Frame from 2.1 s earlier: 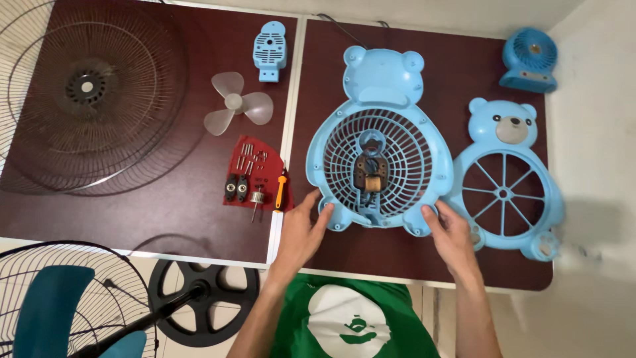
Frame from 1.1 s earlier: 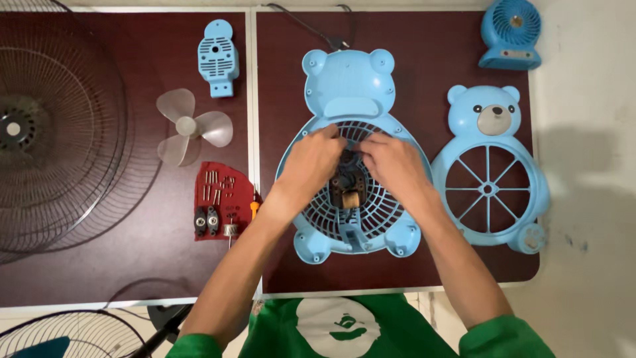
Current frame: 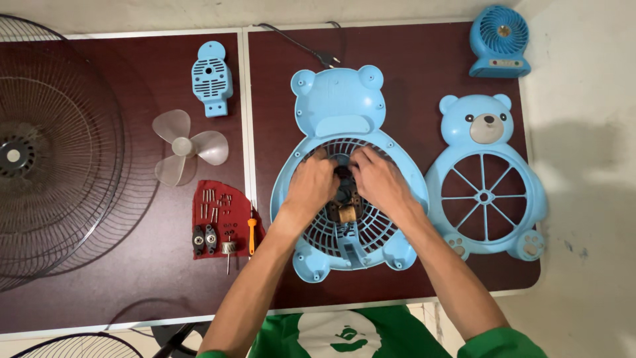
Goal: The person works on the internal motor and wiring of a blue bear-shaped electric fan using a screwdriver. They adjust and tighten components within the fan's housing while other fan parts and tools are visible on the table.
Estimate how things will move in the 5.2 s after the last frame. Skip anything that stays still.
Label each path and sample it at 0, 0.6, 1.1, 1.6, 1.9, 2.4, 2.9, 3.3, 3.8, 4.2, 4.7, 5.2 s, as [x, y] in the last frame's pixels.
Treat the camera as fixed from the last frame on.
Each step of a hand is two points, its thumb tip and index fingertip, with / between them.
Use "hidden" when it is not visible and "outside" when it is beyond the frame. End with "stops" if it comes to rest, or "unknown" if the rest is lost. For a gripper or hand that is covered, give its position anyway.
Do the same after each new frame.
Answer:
left hand: [330, 176]/[335, 167] [331, 170]/[335, 163] [338, 181]/[335, 166] [332, 175]/[329, 167] [328, 174]/[328, 170] [330, 176]/[327, 169] [326, 175]/[324, 167] [324, 174]/[323, 167] [326, 178]/[323, 172] [322, 180]/[320, 172] [315, 184]/[321, 172] [318, 182]/[329, 165]
right hand: [353, 169]/[354, 163] [352, 174]/[354, 166] [355, 169]/[358, 165] [354, 167]/[353, 164] [350, 174]/[349, 159] [349, 227]/[342, 187] [350, 231]/[340, 187] [348, 229]/[340, 187] [352, 180]/[344, 164] [342, 175]/[340, 166] stops

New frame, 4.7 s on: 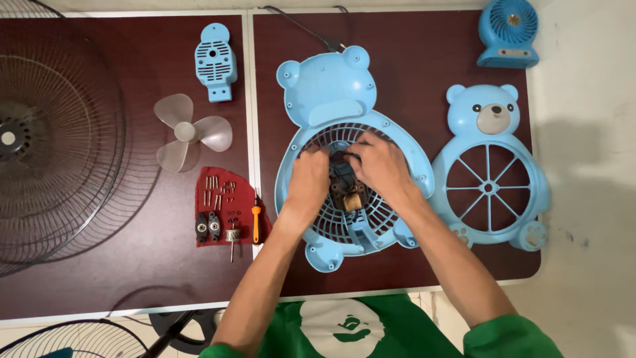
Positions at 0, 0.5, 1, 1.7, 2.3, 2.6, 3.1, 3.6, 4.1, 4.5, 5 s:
left hand: [319, 169]/[326, 156] [323, 167]/[333, 150] [340, 163]/[337, 156] [340, 167]/[333, 156] [339, 170]/[335, 156] [340, 169]/[337, 156] [341, 167]/[337, 158] [342, 171]/[337, 162] [339, 174]/[336, 156] [335, 175]/[329, 153] [332, 176]/[326, 155]
right hand: [349, 158]/[348, 151] [350, 158]/[348, 151] [350, 160]/[349, 153] [351, 160]/[352, 152] [353, 167]/[351, 151] [354, 168]/[351, 151] [357, 169]/[357, 161] [357, 165]/[357, 158] [359, 167]/[358, 156] [348, 173]/[344, 156] [344, 170]/[342, 158]

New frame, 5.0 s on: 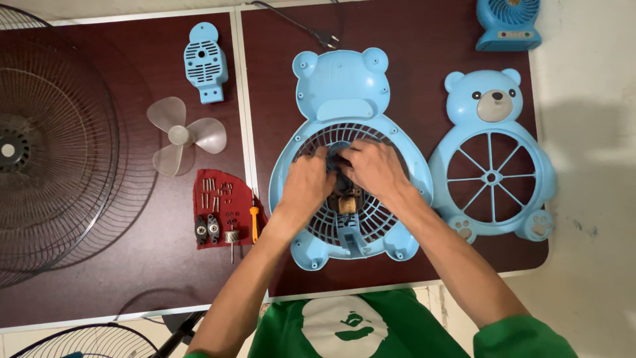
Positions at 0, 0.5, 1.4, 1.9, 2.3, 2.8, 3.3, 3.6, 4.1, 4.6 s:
left hand: [331, 173]/[324, 152] [330, 173]/[325, 155] [326, 174]/[333, 160] [339, 173]/[332, 164] [340, 181]/[344, 180] [344, 166]/[342, 170] [344, 167]/[339, 174] [344, 165]/[338, 174] [347, 183]/[341, 181] [340, 211]/[341, 193]
right hand: [343, 166]/[341, 154] [346, 164]/[338, 152] [344, 168]/[337, 150] [347, 166]/[338, 151] [350, 164]/[345, 156] [356, 160]/[351, 157] [357, 172]/[340, 151] [360, 171]/[344, 152] [352, 165]/[339, 145] [351, 164]/[341, 146]

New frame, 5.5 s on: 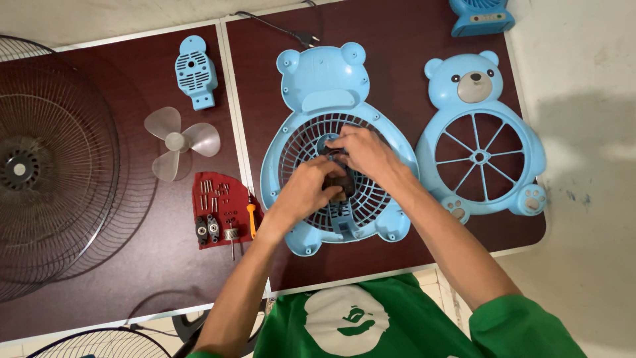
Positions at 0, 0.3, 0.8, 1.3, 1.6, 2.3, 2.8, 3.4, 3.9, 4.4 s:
left hand: [342, 193]/[343, 174] [335, 202]/[341, 186] [334, 212]/[341, 195] [336, 207]/[342, 191] [341, 195]/[344, 175] [338, 192]/[341, 173] [340, 194]/[341, 176] [330, 201]/[332, 179] [331, 199]/[341, 181] [334, 198]/[339, 179]

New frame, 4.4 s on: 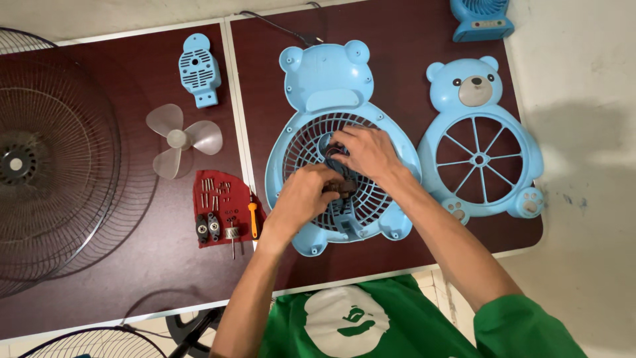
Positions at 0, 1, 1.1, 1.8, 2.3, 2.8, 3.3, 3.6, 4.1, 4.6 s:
left hand: [335, 197]/[340, 178] [331, 193]/[322, 188] [332, 189]/[323, 184] [328, 171]/[325, 167] [337, 203]/[337, 159] [334, 204]/[334, 160] [327, 200]/[327, 158] [323, 193]/[325, 155] stops
right hand: [333, 159]/[335, 143] [334, 157]/[335, 141] [333, 156]/[335, 141] [335, 156]/[335, 142] [339, 156]/[336, 141] [337, 155]/[336, 139] [338, 154]/[334, 139] [349, 191]/[344, 156] [352, 200]/[345, 160] [351, 201]/[343, 159]

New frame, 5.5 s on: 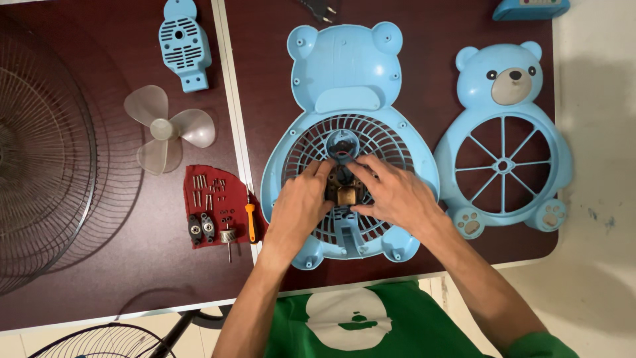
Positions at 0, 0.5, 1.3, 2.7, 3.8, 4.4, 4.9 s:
left hand: [329, 206]/[331, 163] [328, 204]/[329, 162] [327, 204]/[328, 160] [328, 174]/[329, 148] [318, 147]/[328, 136] [323, 153]/[332, 143] [324, 153]/[325, 154]
right hand: [354, 213]/[353, 164] [355, 211]/[351, 164] [359, 210]/[352, 152] [364, 161]/[353, 144] [356, 150]/[358, 139] [356, 144]/[359, 143] [355, 145]/[352, 137]

